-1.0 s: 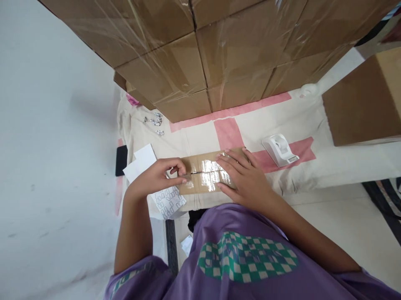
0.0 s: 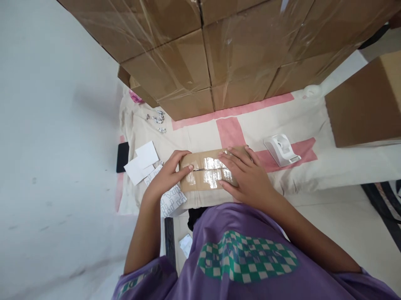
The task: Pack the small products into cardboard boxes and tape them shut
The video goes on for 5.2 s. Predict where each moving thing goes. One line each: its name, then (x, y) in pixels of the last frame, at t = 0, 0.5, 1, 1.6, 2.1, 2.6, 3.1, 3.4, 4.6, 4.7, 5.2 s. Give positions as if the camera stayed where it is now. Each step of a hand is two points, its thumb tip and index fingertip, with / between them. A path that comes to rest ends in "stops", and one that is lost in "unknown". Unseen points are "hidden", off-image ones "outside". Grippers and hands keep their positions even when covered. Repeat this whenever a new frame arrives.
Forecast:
small white label sticker: hidden hidden hidden hidden hidden (157, 198) (180, 203) (193, 206) (248, 167) stops
left hand: (192, 166)/(191, 155) (192, 180)/(178, 150) (165, 191)/(161, 180) (169, 198)/(167, 195) (162, 198)/(164, 199) (155, 199)/(159, 201) (177, 202)/(178, 205) (182, 204)/(182, 203) (188, 175)/(176, 164) stops
right hand: (220, 179)/(217, 159) (221, 177)/(217, 159) (206, 235)/(194, 228) (180, 204)/(173, 198) (181, 202)/(174, 198) (177, 204)/(169, 198) (176, 209)/(182, 203) (192, 208)/(197, 209) (252, 168)/(245, 170) (251, 169)/(246, 170) (254, 170)/(248, 171)

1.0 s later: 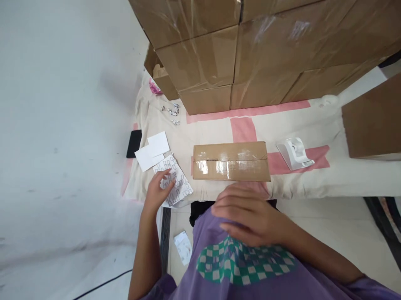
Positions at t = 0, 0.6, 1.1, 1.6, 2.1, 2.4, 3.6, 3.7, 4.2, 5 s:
small white label sticker: hidden hidden hidden (164, 186) (189, 192) (202, 196) (261, 165) stops
left hand: (174, 180)/(171, 170) (175, 189)/(174, 185) (169, 187)/(170, 189) (163, 186)/(166, 190) (186, 191)/(186, 195) (192, 193)/(191, 193) (201, 164)/(191, 153) stops
right hand: (221, 219)/(209, 212) (186, 195)/(180, 189) (187, 193)/(180, 189) (184, 194)/(176, 187) (186, 196)/(190, 193) (202, 198)/(205, 200) (264, 166)/(258, 167) (264, 167)/(258, 168) (267, 169)/(260, 169) (266, 171)/(259, 170)

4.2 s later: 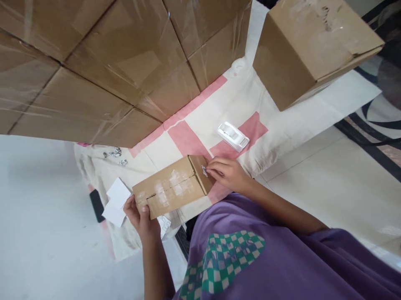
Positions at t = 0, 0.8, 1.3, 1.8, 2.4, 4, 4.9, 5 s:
small brown cardboard box: (173, 186) (172, 186) (172, 187) (172, 187) (172, 185) (343, 111) (310, 42) (311, 40)
left hand: (146, 204)/(135, 197) (146, 204)/(134, 198) (146, 205)/(134, 197) (146, 205)/(134, 197) (147, 205)/(134, 196) (192, 172)/(193, 166) stops
right hand: (208, 171)/(204, 173) (208, 173)/(204, 174) (209, 174)/(204, 176) (211, 174)/(207, 176) (213, 178)/(206, 165) (338, 142)/(396, 119) (317, 69)/(356, 39) (318, 68)/(358, 38)

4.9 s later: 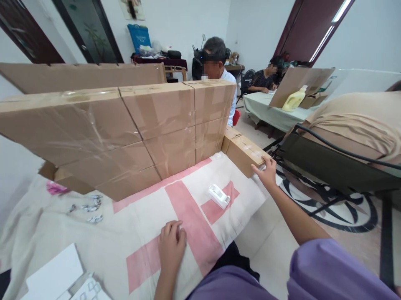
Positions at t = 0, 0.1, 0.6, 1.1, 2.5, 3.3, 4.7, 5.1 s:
small cardboard box with notched flaps: (63, 178) (63, 178) (63, 178) (63, 178) outside (177, 241) (167, 227) (170, 223)
pink wet wipes pack: (57, 187) (57, 187) (57, 187) (57, 187) outside outside (170, 236) (170, 236)
left hand: (181, 229)/(183, 224) (181, 229)/(183, 223) (159, 238)/(164, 231) (46, 218)/(48, 217) outside outside (135, 243)/(143, 241) (156, 246)/(159, 226)
right hand: (253, 164)/(262, 157) (253, 164)/(262, 157) (244, 164)/(256, 151) (85, 211)/(70, 199) (3, 258)/(9, 251) (208, 233)/(197, 232) (196, 233)/(206, 221) (190, 240)/(204, 218)

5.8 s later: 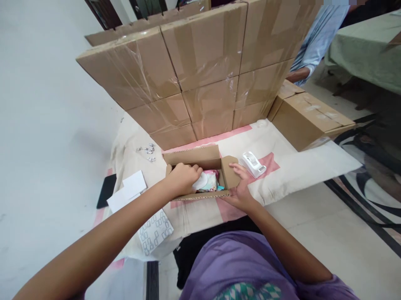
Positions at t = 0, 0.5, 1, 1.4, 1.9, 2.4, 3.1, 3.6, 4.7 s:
small cardboard box with notched flaps: (199, 174) (194, 172) (192, 170) (195, 173) (196, 174) (191, 175) stops
left hand: (195, 189)/(199, 175) (162, 194)/(168, 196) (172, 181)/(154, 161) (172, 175)/(169, 178) (171, 175)/(169, 175) (264, 186)/(260, 165) (259, 174)/(247, 153) stops
right hand: (217, 193)/(232, 171) (217, 186)/(218, 182) (214, 168)/(223, 142) (221, 162)/(211, 163) (231, 160)/(223, 157) (262, 163)/(259, 167) (257, 163)/(259, 169) (262, 166)/(265, 174) (261, 173)/(267, 181)

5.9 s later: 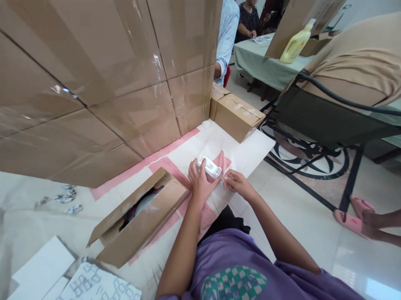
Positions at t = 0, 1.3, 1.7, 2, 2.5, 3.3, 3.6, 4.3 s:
small cardboard box with notched flaps: (140, 217) (145, 211) (145, 210) (143, 209) (144, 208) (149, 206) stops
strip of clear tape: (225, 178) (110, 241) (121, 225) (124, 226) (122, 226) (127, 226) stops
left hand: (219, 177)/(204, 159) (97, 252)/(100, 260) (114, 232)/(111, 237) (116, 231)/(95, 214) (121, 236)/(110, 217) outside (124, 292)/(115, 280) (114, 293)/(118, 291)
right hand: (223, 177)/(226, 179) (149, 209)/(138, 200) (150, 210)/(140, 200) (151, 210)/(140, 201) (151, 208)/(141, 200) (152, 250)/(145, 261) (130, 284)/(105, 280) (135, 279)/(113, 279)

